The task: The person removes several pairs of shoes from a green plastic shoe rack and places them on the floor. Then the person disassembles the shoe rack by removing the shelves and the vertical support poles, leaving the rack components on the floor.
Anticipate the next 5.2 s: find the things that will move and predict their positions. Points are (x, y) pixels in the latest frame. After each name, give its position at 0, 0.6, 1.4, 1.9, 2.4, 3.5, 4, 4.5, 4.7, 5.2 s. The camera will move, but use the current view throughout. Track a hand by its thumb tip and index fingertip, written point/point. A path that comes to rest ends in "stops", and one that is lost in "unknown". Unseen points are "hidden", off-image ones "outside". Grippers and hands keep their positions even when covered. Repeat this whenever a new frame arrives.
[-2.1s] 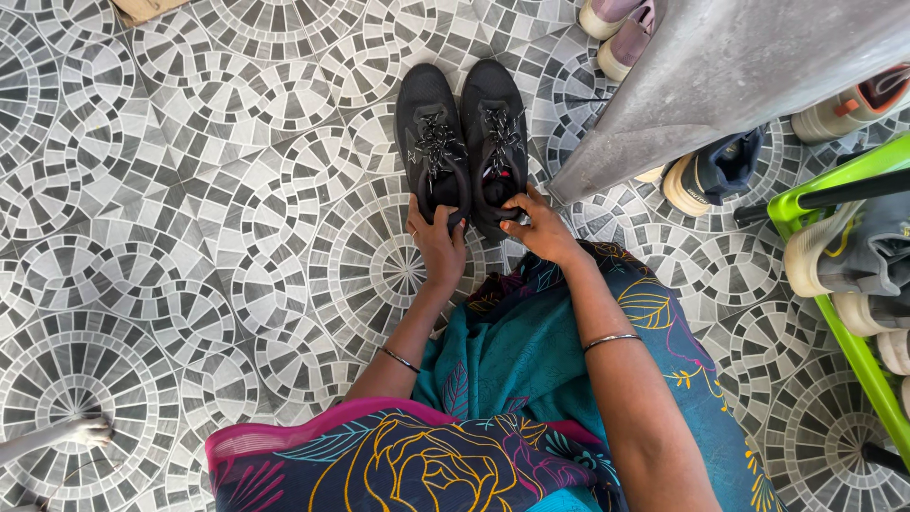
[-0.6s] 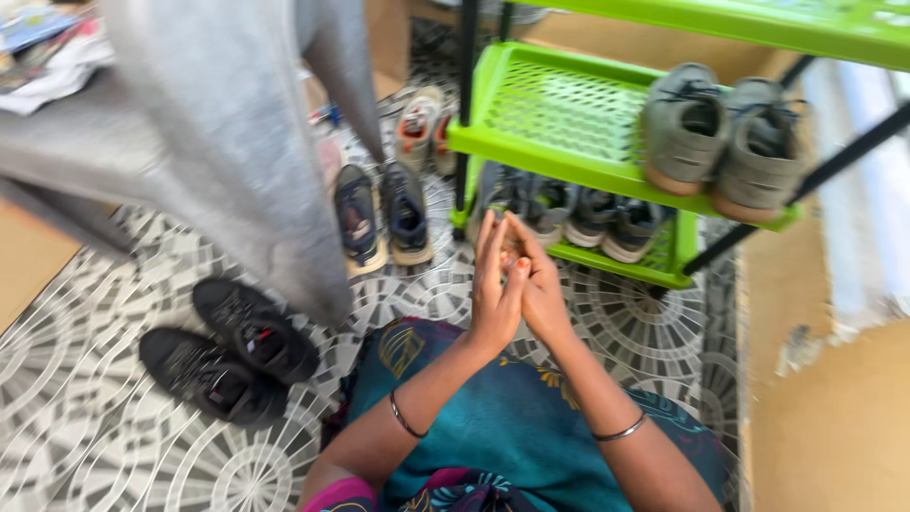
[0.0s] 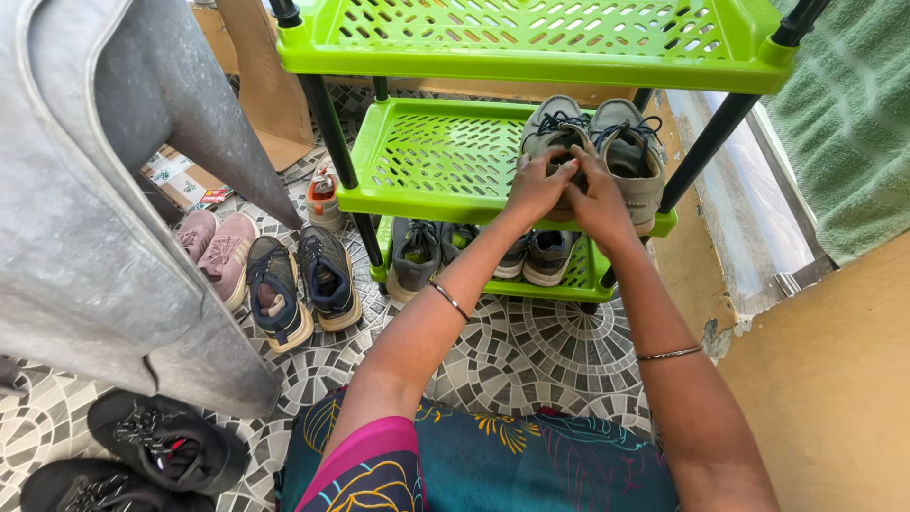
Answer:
pale grey-green shoe with navy laces: (553, 145) (545, 162) (421, 339) (320, 482) outside outside stops
pale grey-green shoe with navy laces: (630, 156) (630, 156) (630, 156) (630, 156) (630, 156) (630, 156) (630, 156) (639, 179) (641, 180) (631, 187)
left hand: (575, 161)/(558, 143) (556, 207)/(534, 189) (555, 224)/(527, 222) (390, 495)/(311, 470) outside outside (478, 335)/(469, 293) (621, 187)/(602, 166) (632, 184)/(613, 170) (630, 200)/(600, 181)
right hand: (565, 184)/(579, 143) (536, 218)/(571, 156) unknown

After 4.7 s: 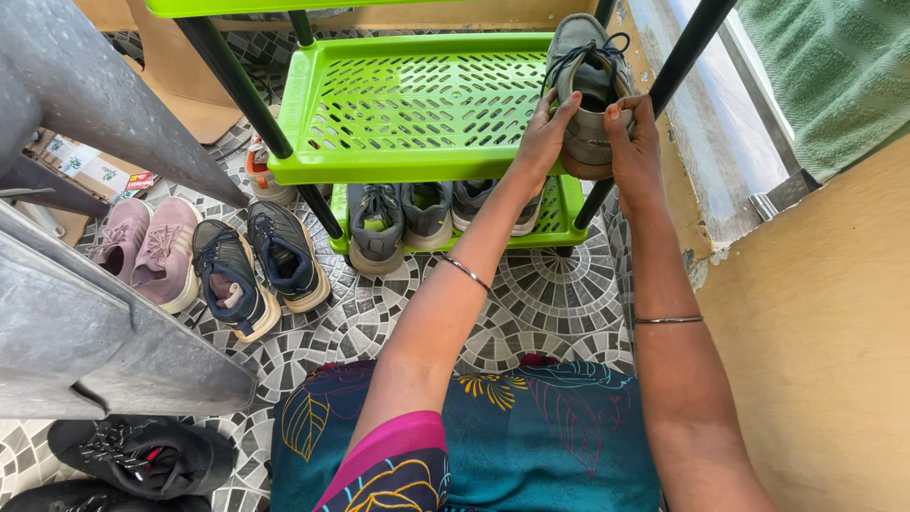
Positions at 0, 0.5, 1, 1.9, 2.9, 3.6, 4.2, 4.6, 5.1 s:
black lace-up sneaker with red tag: (142, 454) (142, 454) (142, 454) (142, 454) (142, 454) (142, 454) (118, 480) (140, 456) (78, 501)
pale grey-green shoe with navy laces: (587, 94) (578, 104) (568, 149) (466, 292) outside outside outside outside outside
left hand: (577, 95)/(559, 87) (576, 113)/(547, 100) (558, 177)/(535, 147) (489, 323)/(462, 277) outside outside outside outside outside/(225, 499)
right hand: (609, 110)/(613, 114) (598, 128)/(606, 130) (587, 186)/(589, 183) (518, 325)/(528, 267) outside outside outside/(197, 491) (225, 487)/(244, 458) outside/(209, 486)

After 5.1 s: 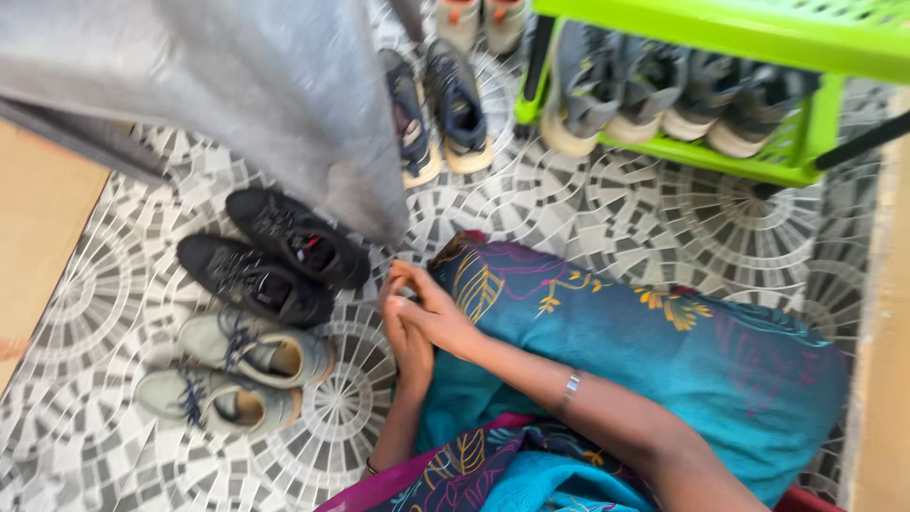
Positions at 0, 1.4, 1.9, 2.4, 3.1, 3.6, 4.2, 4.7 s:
pale grey-green shoe with navy laces: (216, 402) (216, 402) (216, 402) (216, 402) (216, 402) (216, 402) (215, 372) (196, 317)
pale grey-green shoe with navy laces: (256, 350) (256, 350) (256, 350) (256, 350) (256, 350) (256, 350) (260, 328) (252, 286)
grey sneaker with lime insole: (580, 88) (580, 88) (587, 104) (587, 96) (601, 142) (456, 231) (355, 315) (334, 288)
left hand: (407, 301)/(402, 280) (584, 453)/(647, 434) (558, 109)/(531, 119) (578, 122)/(548, 125) (589, 222)/(556, 195) (459, 332)/(425, 290) (332, 356)/(270, 364) (285, 310)/(219, 316)
right hand: (395, 305)/(394, 264) (655, 253)/(640, 243) (624, 160)/(613, 159) (620, 126)/(602, 136) (626, 218)/(625, 197) (499, 331)/(494, 279) (430, 355)/(415, 330) (407, 327)/(393, 305)

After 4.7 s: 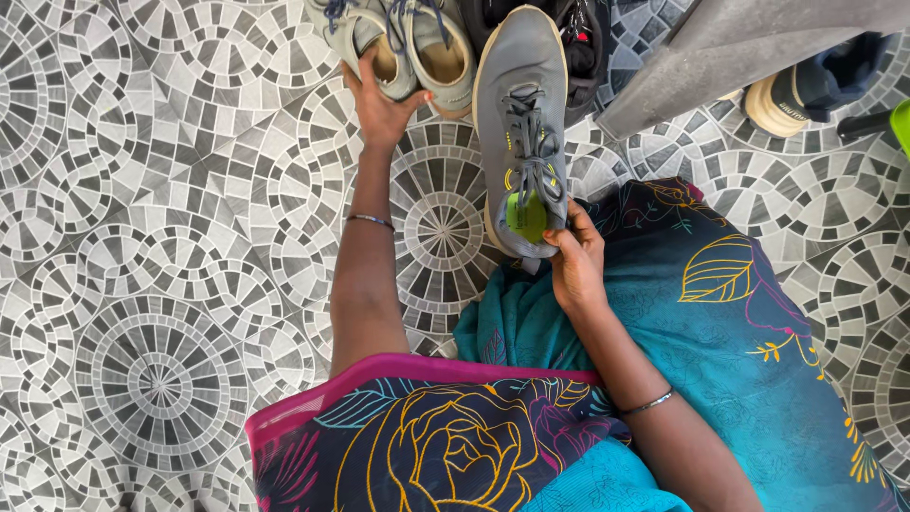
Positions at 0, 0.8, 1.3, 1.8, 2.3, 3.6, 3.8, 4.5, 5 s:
black lace-up sneaker with red tag: (582, 50) (582, 50) (580, 29) (550, 58) stops
pale grey-green shoe with navy laces: (363, 36) (389, 52) (370, 42) (344, 27) stops
pale grey-green shoe with navy laces: (435, 50) (458, 53) (443, 41) (411, 12) stops
grey sneaker with lime insole: (522, 135) (416, 179) (372, 192) stops
left hand: (434, 100)/(372, 49) (430, 223)/(386, 209) (466, 102)/(406, 29) (498, 94)/(440, 39) (906, 400)/outside outside outside (892, 291)/(889, 237) (869, 366)/(867, 301)
right hand: (551, 237)/(553, 201) (491, 197)/(504, 173) (573, 91)/(580, 72) (571, 108)/(571, 86) (909, 390)/outside outside outside outside outside

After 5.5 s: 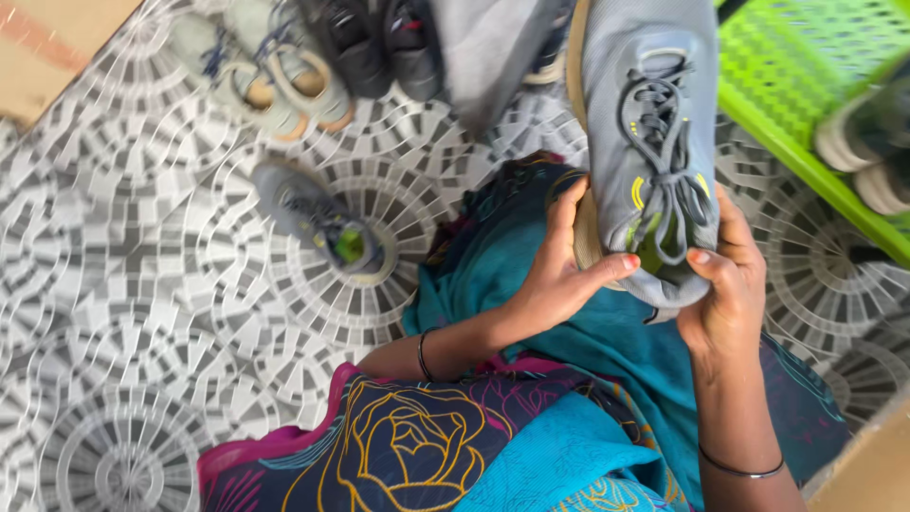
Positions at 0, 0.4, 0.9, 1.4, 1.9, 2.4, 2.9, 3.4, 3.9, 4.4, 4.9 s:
grey sneaker with lime insole: (647, 149) (449, 150) (390, 180) (354, 181) (342, 175) (354, 154) stops
navy and grey sneaker with blue laces: (860, 128) (860, 128) (860, 128) (860, 128) (860, 128) (860, 128) (860, 128) (860, 128) (850, 122) (841, 111) (811, 144)
left hand: (633, 262)/(589, 177) (483, 235)/(432, 185) (415, 209)/(396, 200) (387, 216)/(360, 216) (395, 226)/(366, 228) (456, 171)/(458, 163) (758, 169)/(751, 121) (869, 164)/(868, 132) (821, 147)/(856, 119) (822, 120)/(832, 106) (769, 177)/(791, 153)
right hand: (686, 256)/(700, 182) (524, 215)/(506, 145) (435, 181)/(422, 159) (399, 185)/(408, 175) (394, 195)/(402, 181) (453, 162)/(448, 152) (757, 145)/(765, 107) (879, 190)/(886, 170) (844, 163)/(897, 147) (819, 165)/(838, 154) (803, 186)/(793, 185)

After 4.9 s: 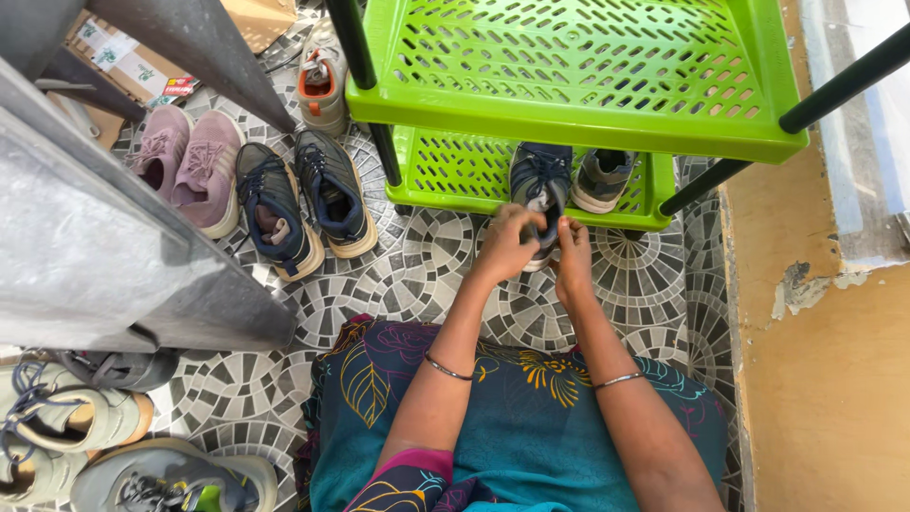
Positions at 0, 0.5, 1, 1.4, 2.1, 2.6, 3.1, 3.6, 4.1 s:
grey sneaker with lime insole: (171, 481) (171, 481) (171, 481) (171, 481) (171, 481) outside outside outside outside
navy and grey sneaker with blue laces: (540, 196) (539, 205) (507, 252) (402, 334) (223, 453) (228, 491) (224, 468) (228, 457) (183, 436)
left hand: (533, 239)/(530, 214) (529, 243)/(504, 217) (534, 291)/(506, 266) (454, 378)/(398, 323) (343, 428)/(329, 412) outside outside (230, 508)/(188, 501) (263, 463)/(233, 450)
right hand: (565, 222)/(561, 221) (558, 242)/(567, 229) (563, 277)/(555, 255) (485, 358)/(470, 318) (324, 452)/(313, 414) (308, 470)/(300, 442) (286, 453)/(275, 429) (306, 468)/(281, 429) (273, 441)/(268, 415)

